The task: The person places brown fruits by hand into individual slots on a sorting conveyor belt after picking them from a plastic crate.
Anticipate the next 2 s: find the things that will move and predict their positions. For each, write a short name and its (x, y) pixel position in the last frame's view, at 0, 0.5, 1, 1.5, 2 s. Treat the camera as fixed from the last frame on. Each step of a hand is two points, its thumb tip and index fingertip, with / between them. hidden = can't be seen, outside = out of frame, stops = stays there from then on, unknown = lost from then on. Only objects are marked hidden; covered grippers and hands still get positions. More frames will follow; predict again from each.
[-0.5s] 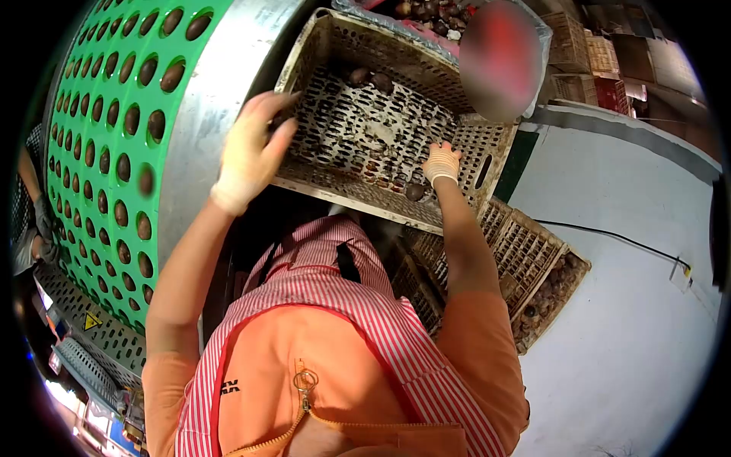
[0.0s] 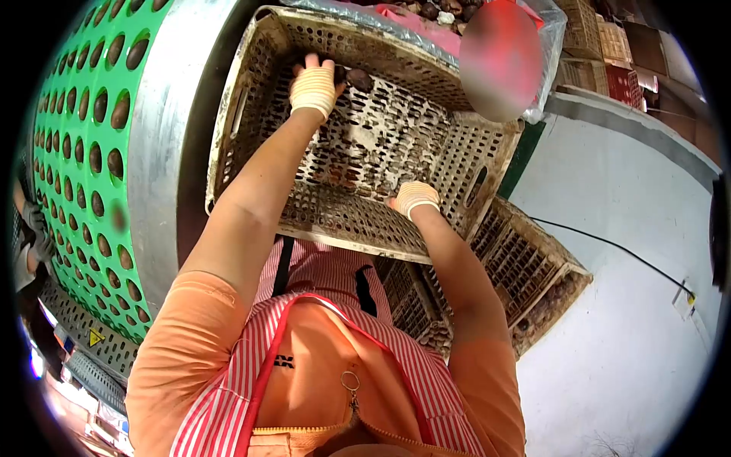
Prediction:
brown passion fruit: (337, 74) (325, 76) (157, 257) (140, 342) (139, 366)
brown passion fruit: (360, 79) (360, 79) (348, 102) (113, 225) (102, 322)
brown passion fruit: (385, 162) (362, 115) (263, 157) (128, 253) (115, 320)
left hand: (340, 86)/(327, 65) (339, 86)/(323, 78) (163, 272)/(182, 234) (133, 339)/(123, 337) (146, 346)/(135, 346)
right hand: (390, 203)/(411, 201) (365, 129)/(361, 102) (338, 119)/(349, 88) (85, 261)/(89, 228) (105, 335)/(102, 320)

